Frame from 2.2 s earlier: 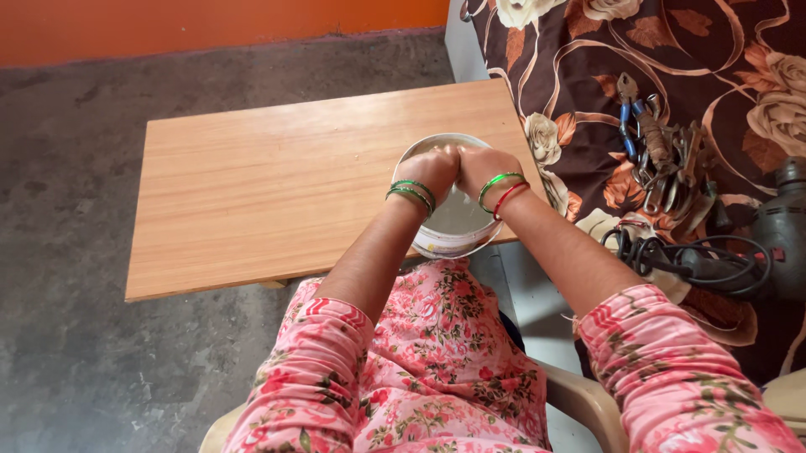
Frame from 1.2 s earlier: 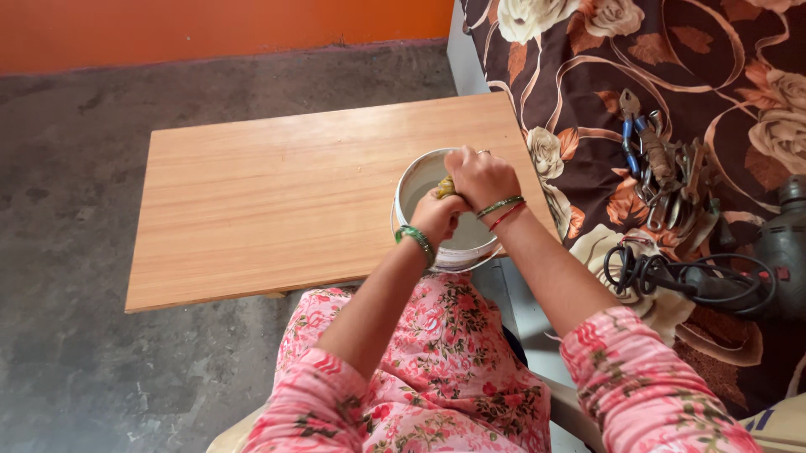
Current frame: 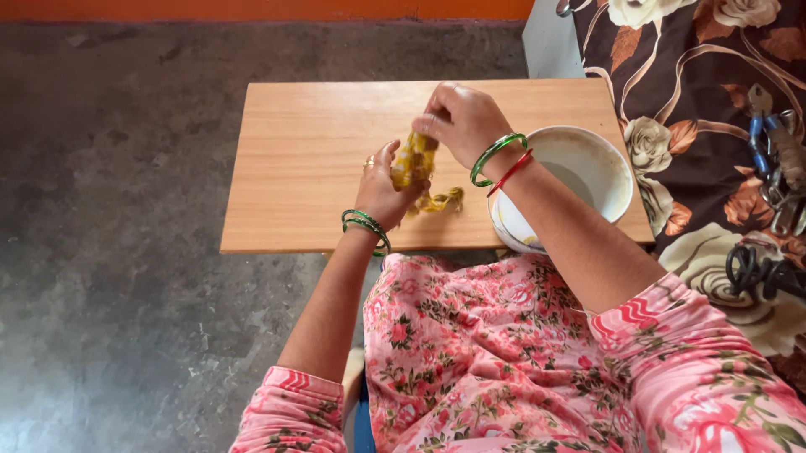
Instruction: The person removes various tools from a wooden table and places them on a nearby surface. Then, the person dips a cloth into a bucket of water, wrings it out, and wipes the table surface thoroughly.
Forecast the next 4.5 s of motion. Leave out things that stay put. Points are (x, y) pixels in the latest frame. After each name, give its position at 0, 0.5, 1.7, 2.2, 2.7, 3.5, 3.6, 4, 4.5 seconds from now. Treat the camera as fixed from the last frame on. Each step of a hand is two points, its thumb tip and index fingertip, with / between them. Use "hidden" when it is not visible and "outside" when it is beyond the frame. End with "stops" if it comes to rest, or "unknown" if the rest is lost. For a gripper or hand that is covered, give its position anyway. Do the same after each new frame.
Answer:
yellow patterned cloth: (416, 170) (398, 174) (398, 203) (387, 191) (385, 193) (341, 161) (305, 166) (264, 201) (368, 207)
white plastic bucket: (563, 189) (563, 189) (563, 189) (554, 159) (575, 133) (566, 139) stops
left hand: (424, 183)/(394, 145) (394, 167)/(401, 143) (355, 188)/(345, 159) (408, 240)/(404, 205) (403, 228)/(390, 205) (373, 166)/(362, 147) (338, 165)/(321, 148) (306, 183)/(285, 166) (388, 224)/(385, 200)
right hand: (415, 122)/(435, 114) (410, 157)/(408, 131) (460, 166)/(479, 126) (505, 194)/(519, 191) (542, 167)/(556, 160) (437, 195)/(461, 168) (440, 196)/(463, 169) stops

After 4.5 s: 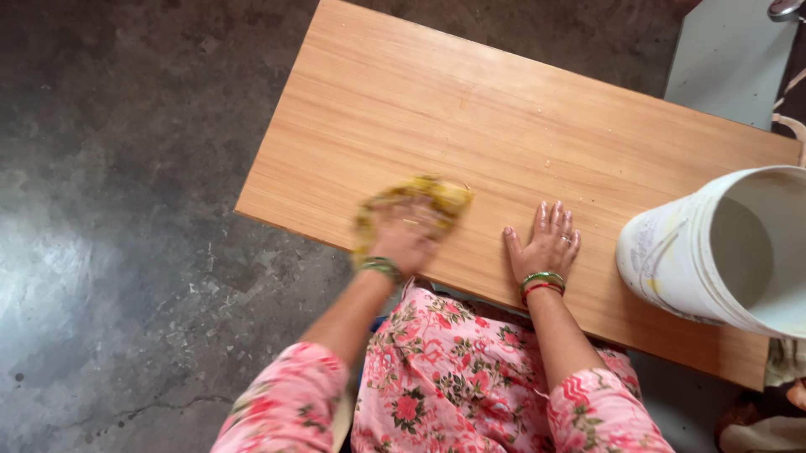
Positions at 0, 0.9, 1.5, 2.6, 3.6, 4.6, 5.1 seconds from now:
yellow patterned cloth: (409, 211) (452, 153) (297, 149) (305, 138) (506, 122) (447, 111) (358, 203)
left hand: (427, 241)/(432, 208) (492, 176)/(487, 145) (338, 147)/(315, 126) (347, 146)/(321, 120) (541, 157)/(543, 121) (488, 130)/(476, 97) (382, 228)/(377, 199)

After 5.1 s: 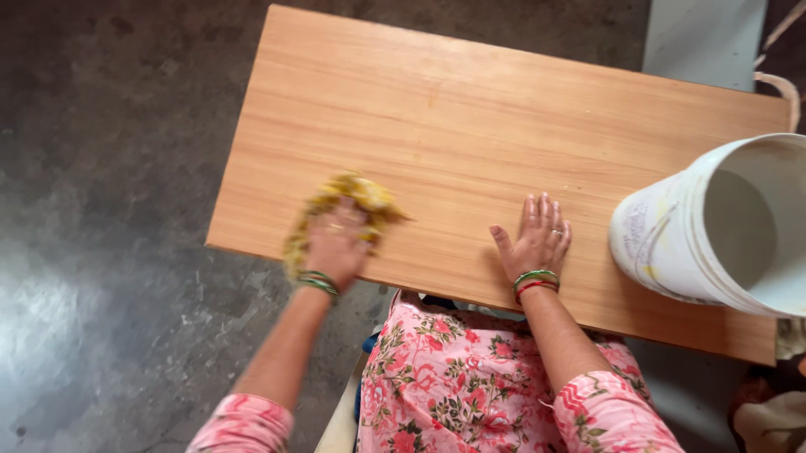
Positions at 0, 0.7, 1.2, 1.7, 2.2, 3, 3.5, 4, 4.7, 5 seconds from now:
yellow patterned cloth: (340, 218) (413, 175) (284, 215) (317, 156) (306, 224) (342, 176) (329, 181) (338, 179) (271, 207) (337, 148)
left hand: (367, 240)/(359, 211) (457, 205)/(447, 169) (328, 239)/(295, 206) (371, 165)/(343, 134) (322, 252)/(314, 225) (391, 191)/(371, 157) (380, 203)/(361, 169) (385, 199)/(366, 167) (323, 213)/(284, 185) (390, 155)/(363, 125)
right hand: (491, 225)/(533, 195) (502, 223)/(540, 193) (416, 228)/(433, 189) (402, 235)/(432, 191) (406, 237)/(430, 195) (399, 238)/(423, 192) (387, 236)/(410, 191) (399, 229)/(417, 189) (444, 242)/(485, 207) (447, 238)/(490, 201)

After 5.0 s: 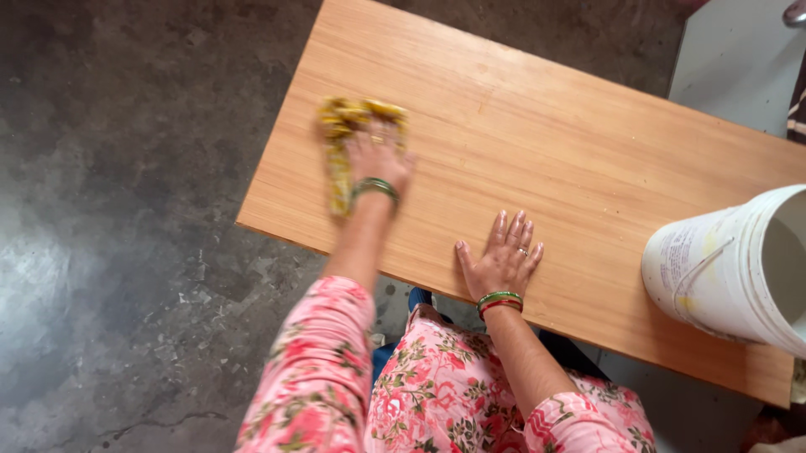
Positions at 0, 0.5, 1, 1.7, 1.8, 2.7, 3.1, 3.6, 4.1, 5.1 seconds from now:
yellow patterned cloth: (360, 141) (372, 220) (381, 135) (434, 181) (430, 165) (449, 217) (449, 112) (468, 207) (480, 124) (447, 143)
left hand: (413, 154)/(389, 122) (388, 245)/(385, 214) (421, 150)/(411, 121) (380, 200)/(351, 167) (380, 199)/(351, 166) (390, 189)/(360, 157) (388, 200)/(358, 167) (385, 191)/(357, 160) (386, 193)/(357, 160) (384, 209)/(357, 173)
right hand: (460, 243)/(507, 211) (477, 247)/(514, 216) (461, 243)/(499, 210) (392, 193)/(425, 159) (393, 181)/(416, 145) (429, 241)/(425, 206) (430, 118)/(435, 89) (460, 228)/(452, 202) (462, 128)/(469, 99) (415, 154)/(429, 116)

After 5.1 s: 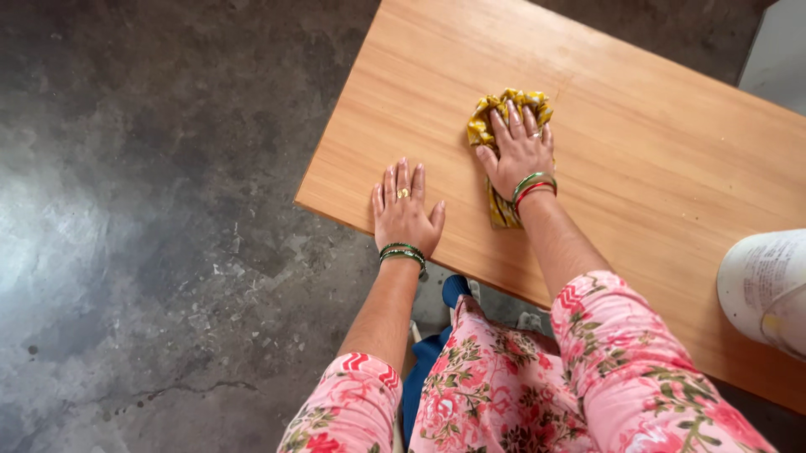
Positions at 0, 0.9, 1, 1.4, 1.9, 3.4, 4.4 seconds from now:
yellow patterned cloth: (509, 138) (503, 137) (503, 123) (481, 183) (476, 190) (486, 198) (456, 226)
wooden table: (598, 180) (598, 180) (598, 180) (598, 180) (597, 182) (615, 197) (615, 197)
left hand: (440, 203)/(416, 162) (420, 191)/(386, 155) (418, 190)/(385, 155) (414, 196)/(381, 163) (405, 220)/(391, 229) (418, 198)/(369, 166) (404, 195)/(371, 165)
right hand: (477, 148)/(496, 108) (476, 152)/(488, 115) (473, 135)/(490, 97) (463, 216)/(479, 177) (777, 378)/(747, 357) (494, 221)/(519, 174) (441, 258)/(433, 216)

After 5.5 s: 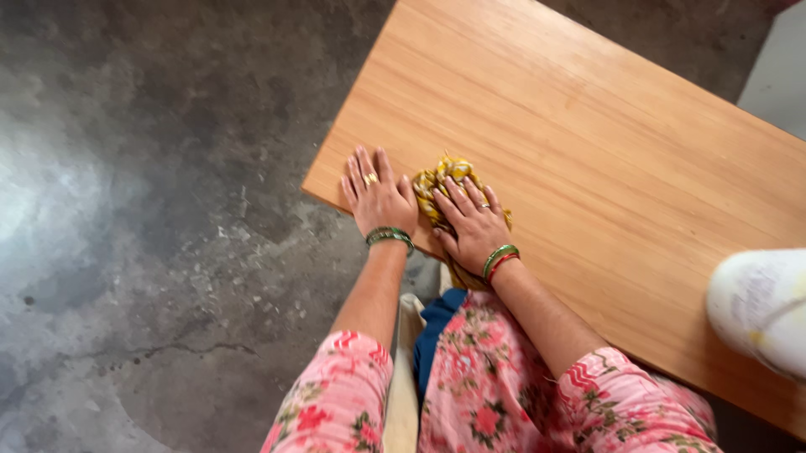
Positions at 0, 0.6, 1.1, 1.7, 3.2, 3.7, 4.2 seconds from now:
yellow patterned cloth: (456, 201) (446, 121) (435, 173) (414, 104) (326, 170) (329, 111) (403, 173)
left hand: (404, 178)/(376, 149) (400, 177)/(374, 147) (495, 213)/(463, 168) (464, 131)/(444, 87) (379, 179)/(343, 147) (378, 107)/(341, 77) (445, 222)/(438, 174)
right hand: (438, 228)/(438, 188) (424, 144)/(434, 106) (498, 214)/(526, 187) (497, 217)/(531, 189) (491, 213)/(529, 185) (477, 203)/(520, 171) (490, 198)/(518, 173)

